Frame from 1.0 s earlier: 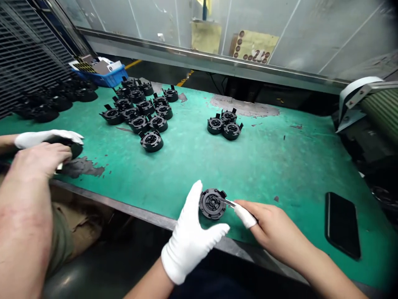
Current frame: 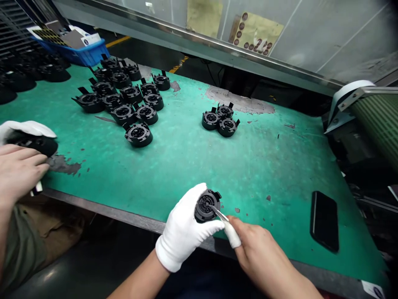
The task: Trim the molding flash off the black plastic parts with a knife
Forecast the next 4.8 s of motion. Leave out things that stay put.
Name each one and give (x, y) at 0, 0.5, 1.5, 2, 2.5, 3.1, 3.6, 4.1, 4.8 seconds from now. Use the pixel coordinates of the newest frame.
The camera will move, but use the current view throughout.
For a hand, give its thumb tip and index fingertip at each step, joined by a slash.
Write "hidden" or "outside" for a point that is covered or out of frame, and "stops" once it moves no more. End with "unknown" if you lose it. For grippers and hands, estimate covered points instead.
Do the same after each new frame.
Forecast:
round black plastic part: (208, 206) (208, 207) (216, 206) (215, 208) (217, 209) stops
small trimming knife: (225, 218) (223, 220) (230, 211) (230, 230) (225, 227) (230, 217) (230, 217) (229, 208) (237, 224)
left hand: (221, 224)/(203, 187) (221, 223)/(203, 188) (224, 229)/(210, 183) (230, 230)/(214, 189) (233, 230)/(213, 192) (235, 233)/(216, 200) (234, 231)/(215, 200) (232, 227)/(214, 201) (234, 225)/(216, 200)
right hand: (238, 237)/(224, 222) (238, 237)/(223, 220) (245, 229)/(231, 216) (244, 244)/(230, 238) (239, 246)/(225, 230) (240, 228)/(231, 214) (242, 229)/(233, 214) (241, 219)/(234, 207) (250, 235)/(241, 224)

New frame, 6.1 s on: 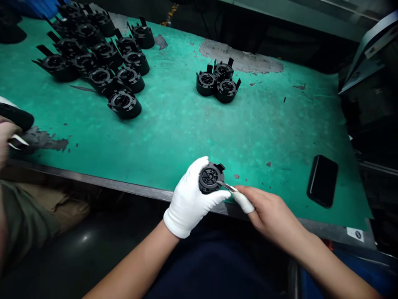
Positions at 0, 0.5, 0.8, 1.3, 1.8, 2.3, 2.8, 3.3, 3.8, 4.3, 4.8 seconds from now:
round black plastic part: (211, 178) (212, 178) (213, 179) (213, 181) (210, 178) (213, 180) (216, 181) (218, 182) (212, 177) stops
small trimming knife: (231, 189) (228, 194) (227, 189) (228, 193) (230, 187) (231, 184) (230, 183) (231, 181) (232, 187) (227, 191) (226, 190)
left hand: (228, 194)/(207, 160) (228, 195)/(208, 160) (230, 195)/(209, 160) (223, 196)/(210, 157) (219, 191)/(204, 154) (225, 188)/(209, 164) (227, 187)/(212, 170) (227, 186)/(215, 172) (219, 190)/(215, 160) (218, 192)/(218, 161) (216, 192)/(223, 163)
right hand: (246, 202)/(233, 190) (241, 204)/(225, 193) (240, 201)/(226, 189) (247, 204)/(229, 195) (248, 196)/(232, 185) (246, 192)/(234, 179) (243, 194)/(233, 182) (244, 191)/(235, 180) (245, 199)/(231, 190) (246, 204)/(227, 192) (246, 202)/(227, 190)

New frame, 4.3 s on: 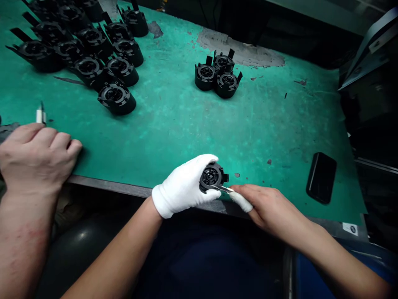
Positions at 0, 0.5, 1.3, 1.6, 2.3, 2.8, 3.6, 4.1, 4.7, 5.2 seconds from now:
round black plastic part: (212, 177) (214, 177) (208, 182) (208, 182) (207, 182) (208, 186) (193, 158) (194, 159) (195, 159) (212, 204)
small trimming knife: (229, 190) (228, 188) (217, 214) (217, 212) (199, 225) (246, 238) (212, 176) (218, 170) (218, 168) (235, 210)
left hand: (220, 191)/(220, 160) (218, 192)/(225, 161) (220, 193)/(205, 165) (220, 192)/(205, 166) (223, 193)/(203, 165) (224, 194)/(203, 172) (205, 176)/(189, 134) (206, 172)/(193, 141) (206, 173)/(192, 139) (207, 194)/(210, 165)
right hand: (248, 203)/(228, 191) (248, 200)/(229, 188) (216, 218)/(209, 226) (217, 216)/(211, 226) (195, 243)/(191, 249) (236, 232)/(225, 248) (226, 184)/(215, 173) (230, 177)/(220, 166) (231, 175)/(220, 166) (213, 225)/(215, 188)

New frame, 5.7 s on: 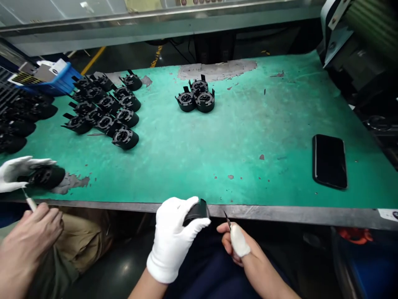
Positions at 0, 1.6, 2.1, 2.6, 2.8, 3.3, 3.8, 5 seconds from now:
round black plastic part: (196, 213) (196, 214) (198, 215) (200, 216) (202, 219) (198, 217) (198, 218) (195, 221)
small trimming knife: (229, 224) (229, 231) (224, 229) (219, 226) (216, 225) (213, 218) (215, 219) (209, 217)
right hand: (230, 231)/(218, 231) (211, 232)/(211, 224) unknown

